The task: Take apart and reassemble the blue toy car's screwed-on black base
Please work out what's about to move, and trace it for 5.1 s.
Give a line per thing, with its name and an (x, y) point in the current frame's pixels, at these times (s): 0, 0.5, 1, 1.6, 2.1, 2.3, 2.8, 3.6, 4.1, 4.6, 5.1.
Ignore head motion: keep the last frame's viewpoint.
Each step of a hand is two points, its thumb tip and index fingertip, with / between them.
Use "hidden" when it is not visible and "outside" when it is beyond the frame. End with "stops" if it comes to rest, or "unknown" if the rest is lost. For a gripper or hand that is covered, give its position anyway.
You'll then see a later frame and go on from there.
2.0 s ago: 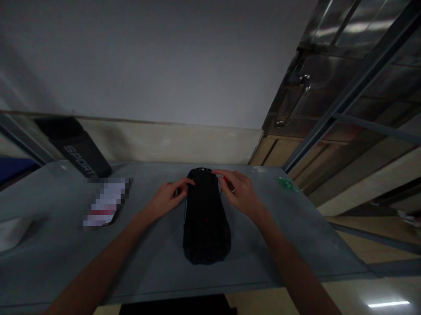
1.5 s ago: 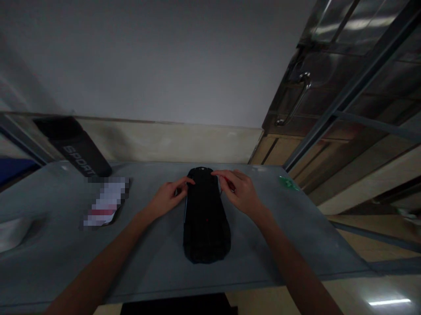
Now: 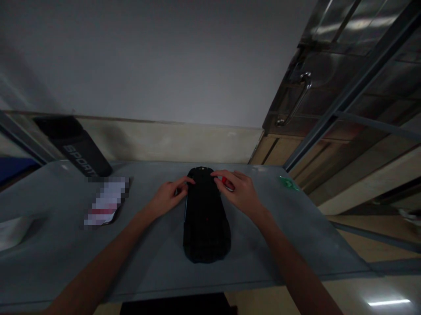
small red-handled screwdriver: (224, 182) (225, 182) (224, 180) (225, 180) (225, 180) (225, 181) (223, 179) (224, 180) (225, 181) (225, 179) (211, 180)
right hand: (216, 179)/(209, 177) (217, 178)/(209, 177) (221, 180)/(209, 177) (221, 181)/(213, 178) (221, 180)/(211, 178) (218, 179)/(212, 178) (220, 183)/(212, 176) (219, 180)/(211, 175) (219, 180)/(210, 174) (219, 179)/(213, 174) (206, 176)/(208, 179)

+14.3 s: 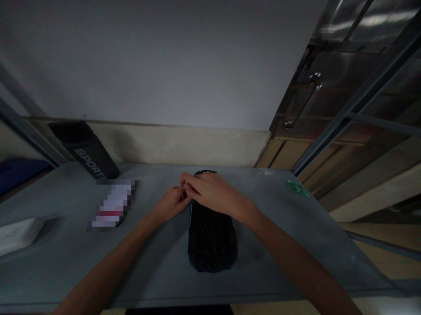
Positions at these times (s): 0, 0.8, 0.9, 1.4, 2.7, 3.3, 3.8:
small red-handled screwdriver: (187, 187) (192, 189) (191, 188) (193, 189) (198, 188) (235, 182) (231, 190)
left hand: (191, 195)/(188, 201) (192, 195)/(189, 202) (192, 196)/(189, 201) (192, 196)/(191, 200) (193, 194)/(195, 196) (185, 183)/(187, 177) (192, 193)/(195, 178)
right hand: (186, 188)/(181, 186) (190, 191)/(185, 189) (190, 192)/(184, 190) (190, 191)/(183, 186) (202, 191)/(197, 194) (230, 174)/(230, 177) (229, 188)/(228, 189)

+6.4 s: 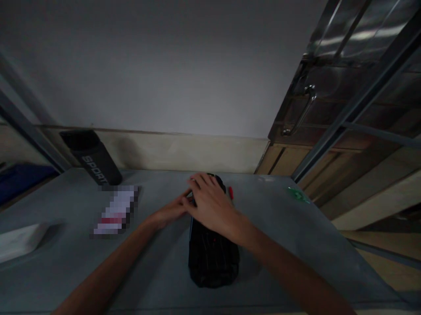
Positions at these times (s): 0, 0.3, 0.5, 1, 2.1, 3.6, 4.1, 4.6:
black toy car base: (213, 234) (214, 235) (216, 236) (217, 235) (257, 230) (253, 221) (253, 223) (254, 225)
right hand: (186, 200)/(182, 190) (188, 220)/(174, 202) (191, 220)/(179, 200) (209, 206)/(200, 182) (262, 211)/(254, 196) (254, 209)/(250, 215) stops

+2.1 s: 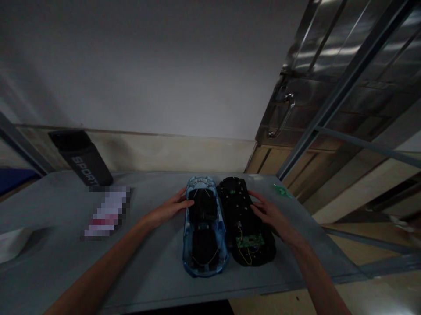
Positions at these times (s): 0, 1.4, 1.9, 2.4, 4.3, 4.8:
right hand: (249, 205)/(243, 192) (243, 204)/(239, 210) stops

